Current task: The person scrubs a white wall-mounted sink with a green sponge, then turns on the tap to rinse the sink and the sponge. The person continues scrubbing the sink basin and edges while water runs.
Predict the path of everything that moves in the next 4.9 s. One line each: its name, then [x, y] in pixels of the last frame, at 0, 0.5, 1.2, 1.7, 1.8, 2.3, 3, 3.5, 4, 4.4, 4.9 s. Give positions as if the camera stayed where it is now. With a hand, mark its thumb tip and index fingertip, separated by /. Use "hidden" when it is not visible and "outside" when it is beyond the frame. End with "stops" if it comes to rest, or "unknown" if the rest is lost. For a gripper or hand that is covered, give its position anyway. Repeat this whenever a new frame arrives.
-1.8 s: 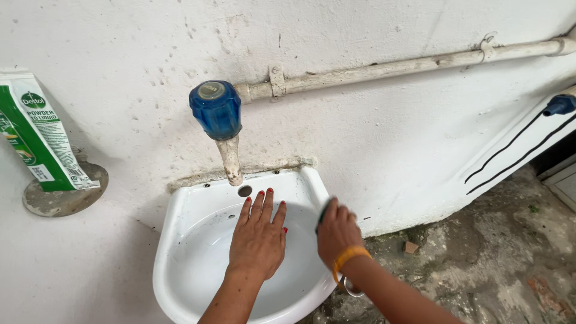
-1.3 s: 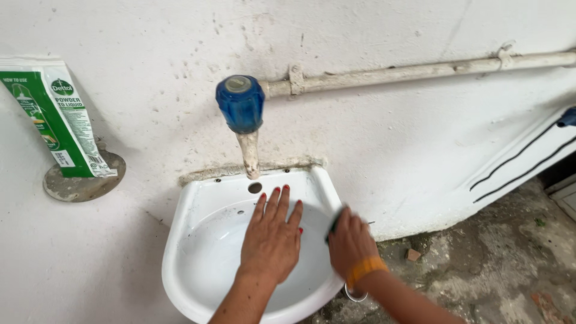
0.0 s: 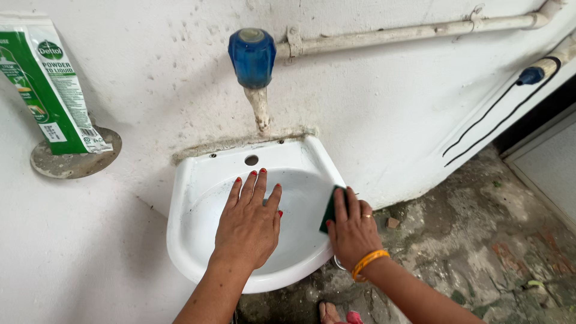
green scrub sponge: [332, 211] hidden hidden [272, 259] [267, 261] [244, 269] [216, 255] [217, 259] [187, 239] [180, 175] [186, 177]
left hand: [280, 213]/[278, 185] [249, 223]/[250, 191] [210, 252]/[211, 217] [225, 239]/[223, 206] [217, 236]/[216, 201] [137, 234]/[136, 199] [145, 234]/[142, 202] [140, 247]/[137, 215] [142, 253]/[140, 225] [139, 258]/[138, 228] [161, 254]/[159, 224]
right hand: [329, 224]/[338, 191] [220, 291]/[214, 269] [226, 288]/[236, 271] [278, 270]/[279, 265] [221, 278]/[225, 265] [248, 290]/[250, 260] [213, 275]/[224, 253] [220, 280]/[216, 246] [198, 282]/[176, 263] [181, 184]/[169, 175] [182, 182]/[177, 156]

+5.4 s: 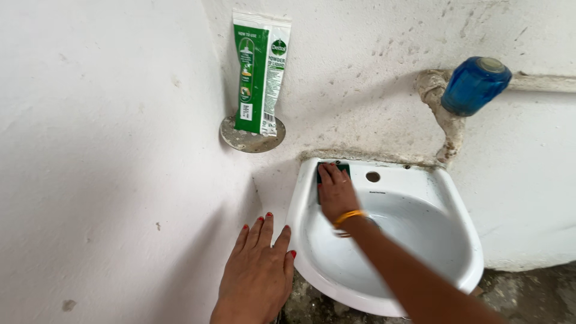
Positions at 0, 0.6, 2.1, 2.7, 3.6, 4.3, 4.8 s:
green scrub sponge: [332, 178] [409, 192] [328, 190] [355, 187] [408, 199] [371, 190] [336, 184]
left hand: [292, 253]/[284, 231] [336, 263]/[328, 241] [283, 273]/[277, 248] [313, 280]/[303, 255] [331, 281]/[326, 249] [309, 292]/[306, 259] [354, 292]/[346, 255]
right hand: [320, 183]/[322, 164] [398, 194]/[412, 175] [328, 205]/[322, 182] [352, 201]/[353, 178] [402, 212]/[409, 186] [366, 202]/[369, 179] [336, 197]/[337, 177]

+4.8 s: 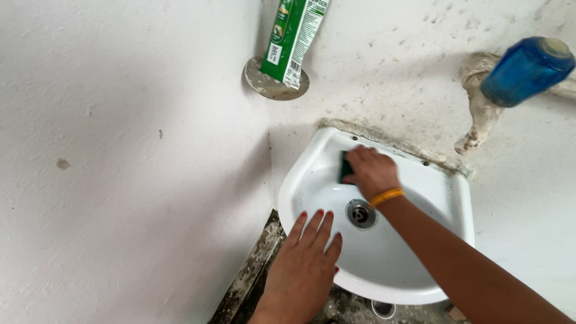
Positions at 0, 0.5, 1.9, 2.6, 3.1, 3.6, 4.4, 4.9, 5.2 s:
green scrub sponge: [348, 168] [315, 175] [325, 175] [338, 171] [334, 170] [373, 176] [348, 176] [418, 206] [374, 182]
left hand: [336, 273]/[338, 236] [337, 298]/[329, 266] [332, 305]/[321, 279] [334, 307]/[327, 283] [342, 305]/[338, 260] [333, 262]/[314, 213] [351, 253]/[336, 204] [364, 255]/[351, 204] [362, 244]/[349, 193]
right hand: [344, 182]/[351, 161] [316, 189]/[317, 169] [323, 184]/[328, 165] [341, 185]/[338, 165] [331, 183]/[334, 162] [367, 187]/[374, 166] [345, 188]/[349, 165] [407, 215]/[423, 189] [370, 195]/[378, 172]

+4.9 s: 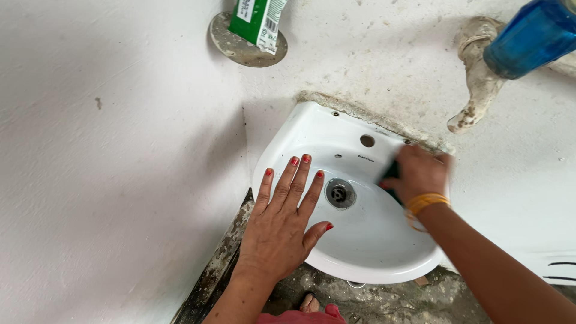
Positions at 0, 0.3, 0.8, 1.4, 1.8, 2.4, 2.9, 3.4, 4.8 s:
green scrub sponge: [393, 179] [350, 152] [348, 154] [372, 179] [371, 158] [318, 153] [299, 219] [310, 181] [299, 222]
left hand: [331, 227]/[321, 174] [330, 216]/[320, 162] [320, 218]/[308, 164] [328, 209]/[320, 153] [295, 192]/[280, 140] [284, 196]/[272, 140] [293, 203]/[285, 147] [304, 208]/[296, 153] [308, 221]/[297, 165]
right hand: [381, 188]/[399, 161] [346, 166]/[355, 142] [345, 163]/[353, 137] [367, 183]/[379, 154] [364, 168]/[378, 154] [317, 157]/[327, 154] [291, 214]/[295, 210] [316, 189]/[316, 176] [297, 207]/[296, 200]

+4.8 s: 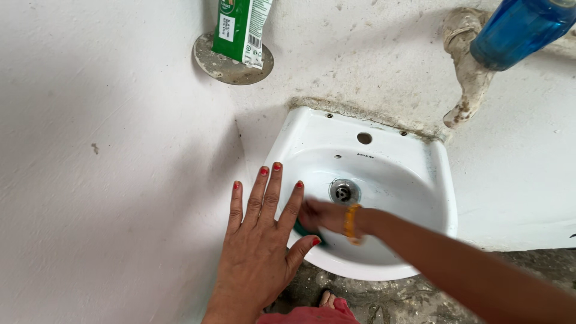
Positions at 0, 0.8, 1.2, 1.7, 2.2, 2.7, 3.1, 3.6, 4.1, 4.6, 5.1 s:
green scrub sponge: [309, 231] [370, 224] [316, 191] [314, 228] [348, 202] [366, 201] [316, 231] [316, 214] [324, 242] [346, 202] [349, 194]
left hand: [320, 239]/[300, 184] [297, 240]/[275, 185] [313, 246]/[292, 188] [322, 248]/[300, 189] [320, 260]/[294, 195] [308, 268]/[283, 206] [323, 264]/[303, 200] [332, 235]/[313, 180] [331, 220]/[313, 170] [336, 223]/[318, 170] [338, 236]/[316, 177]
right hand: [305, 217]/[303, 209] [372, 226]/[371, 211] [321, 191]/[316, 184] [311, 217]/[311, 213] [358, 192]/[355, 188] [366, 213]/[356, 191] [317, 232]/[306, 221] [314, 212]/[309, 191] [334, 243]/[304, 228] [360, 226]/[339, 200] [369, 217]/[343, 194]

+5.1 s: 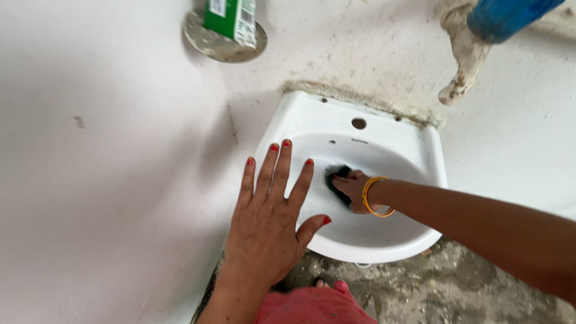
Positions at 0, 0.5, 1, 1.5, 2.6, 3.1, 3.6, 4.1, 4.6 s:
green scrub sponge: [340, 183] [345, 184] [361, 202] [349, 203] [362, 208] [391, 233] [349, 269] [318, 248] [333, 213]
left hand: [329, 219]/[308, 160] [328, 230]/[306, 169] [345, 232]/[329, 169] [344, 237]/[328, 175] [327, 244]/[308, 185] [330, 235]/[313, 177] [334, 227]/[319, 167] [371, 141]/[369, 67] [483, 32]/outside
right hand: [359, 205]/[334, 183] [368, 199]/[333, 180] [383, 222]/[349, 196] [376, 222]/[335, 196] [360, 233]/[341, 210] [420, 254]/[373, 235] [373, 294]/[335, 258] [341, 257]/[307, 240] [337, 220]/[345, 209]

